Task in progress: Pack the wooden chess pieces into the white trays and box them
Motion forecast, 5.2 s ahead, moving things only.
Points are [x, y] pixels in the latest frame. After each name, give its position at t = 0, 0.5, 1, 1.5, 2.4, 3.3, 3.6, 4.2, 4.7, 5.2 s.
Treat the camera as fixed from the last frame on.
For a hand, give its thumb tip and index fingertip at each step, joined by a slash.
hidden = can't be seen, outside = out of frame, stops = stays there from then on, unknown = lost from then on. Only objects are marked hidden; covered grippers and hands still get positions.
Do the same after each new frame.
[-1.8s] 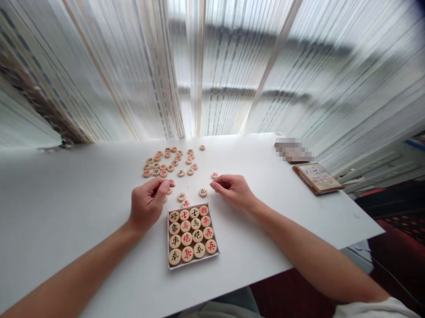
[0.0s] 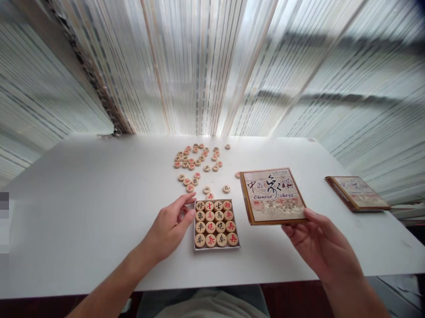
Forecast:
printed Chinese chess box lid: [273, 196] [249, 172] [241, 179] [242, 199] [222, 230] [218, 233] [219, 232] [219, 233] [219, 233] [219, 222]
left hand: [195, 208]/[196, 194] [193, 209]/[195, 196] [193, 212]/[196, 199] [194, 218]/[195, 203] [196, 259]/[200, 203] [191, 260]/[198, 205] [200, 259]/[201, 207] [200, 256]/[203, 208] [204, 262]/[207, 205] [211, 200]/[205, 188]
right hand: [299, 207]/[290, 207] [261, 189]/[251, 190] [255, 192]/[239, 188] [264, 202]/[258, 214] [242, 234]/[248, 257] [234, 240]/[246, 261] [235, 237]/[248, 248] [232, 265]/[221, 207] [231, 262]/[214, 210] [225, 253]/[217, 193]

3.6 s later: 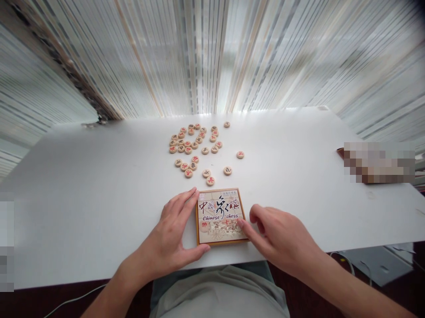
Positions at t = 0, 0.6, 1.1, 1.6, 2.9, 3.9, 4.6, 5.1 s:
printed Chinese chess box lid: [221, 216] [221, 217] [221, 218] [220, 208] [225, 210] [225, 204] [222, 198] [222, 192]
left hand: [204, 242]/[200, 193] [204, 240]/[203, 194] [208, 245]/[207, 190] [210, 185]/[203, 172] [217, 179]/[215, 187] [207, 174]/[209, 180] [210, 176]/[206, 172] [210, 176]/[199, 164]
right hand: [239, 220]/[253, 229] [236, 246]/[222, 191] [235, 243]/[215, 194] [229, 237]/[217, 176] [217, 180]/[224, 191] [221, 172]/[224, 181] [223, 174]/[224, 170] [223, 177]/[226, 164]

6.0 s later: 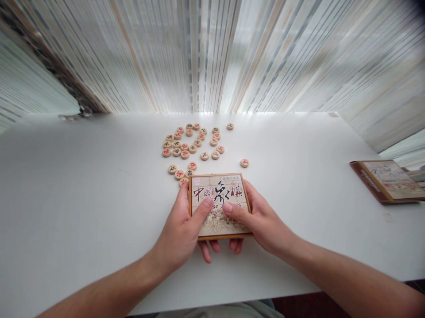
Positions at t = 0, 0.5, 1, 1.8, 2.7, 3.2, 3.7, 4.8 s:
printed Chinese chess box lid: [220, 206] [221, 207] [227, 203] [313, 157] [339, 128] [340, 126] [347, 124] [340, 127]
left hand: [218, 195]/[209, 183] [216, 194]/[209, 186] [209, 188]/[208, 175] [314, 173]/[280, 133] [332, 132]/[331, 122] [333, 134]/[331, 122] [341, 138]/[328, 120] [325, 138]/[325, 126]
right hand: [220, 208]/[223, 186] [218, 209]/[223, 196] [226, 211]/[227, 188] [325, 153]/[319, 152] [345, 122]/[340, 123] [345, 122]/[344, 122] unknown

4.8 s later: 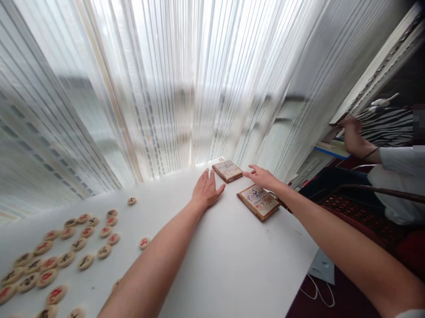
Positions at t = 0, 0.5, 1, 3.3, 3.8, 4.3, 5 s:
printed Chinese chess box lid: [259, 201] [250, 218] outside [261, 199] stops
right hand: [246, 175]/[247, 170] [241, 209]/[242, 199] outside/[166, 260] [261, 186]/[262, 184] [262, 185]/[263, 181] [264, 177]/[263, 176] [101, 275]/[102, 269]

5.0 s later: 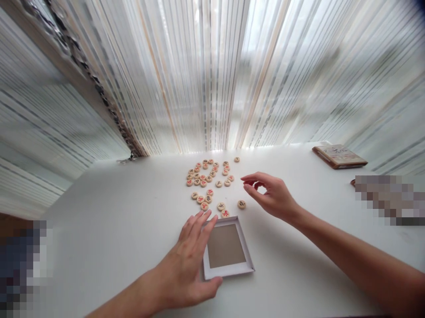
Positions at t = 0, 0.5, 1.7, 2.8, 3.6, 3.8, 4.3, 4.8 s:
left hand: [210, 274]/[219, 219] [192, 183]/[197, 189] [200, 193]/[202, 201] stops
right hand: [245, 185]/[241, 183] [241, 186]/[236, 185] [236, 196]/[231, 198] [232, 163]/[231, 168] [229, 155]/[227, 157] [230, 156]/[225, 159] [230, 163]/[223, 164] [232, 165]/[225, 166]

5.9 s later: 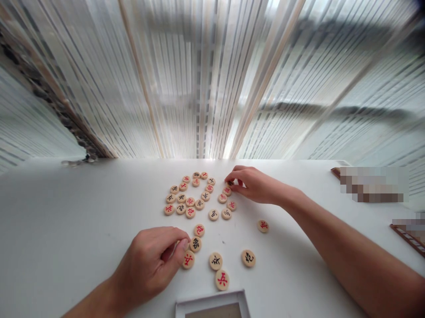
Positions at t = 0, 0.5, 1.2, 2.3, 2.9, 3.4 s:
wooden chess piece with red character: [209, 188] [209, 188] [209, 188] [209, 189] [207, 253] [226, 316]
left hand: [183, 240]/[188, 249] [183, 240]/[187, 249] [183, 239]/[188, 249] [183, 241]/[190, 251] [195, 247]/[199, 250] outside/[232, 304]
right hand: [232, 186]/[224, 186] [232, 185]/[230, 183] [228, 182]/[226, 180] [211, 193]/[204, 191] [206, 263]/[196, 259] outside/[224, 309]

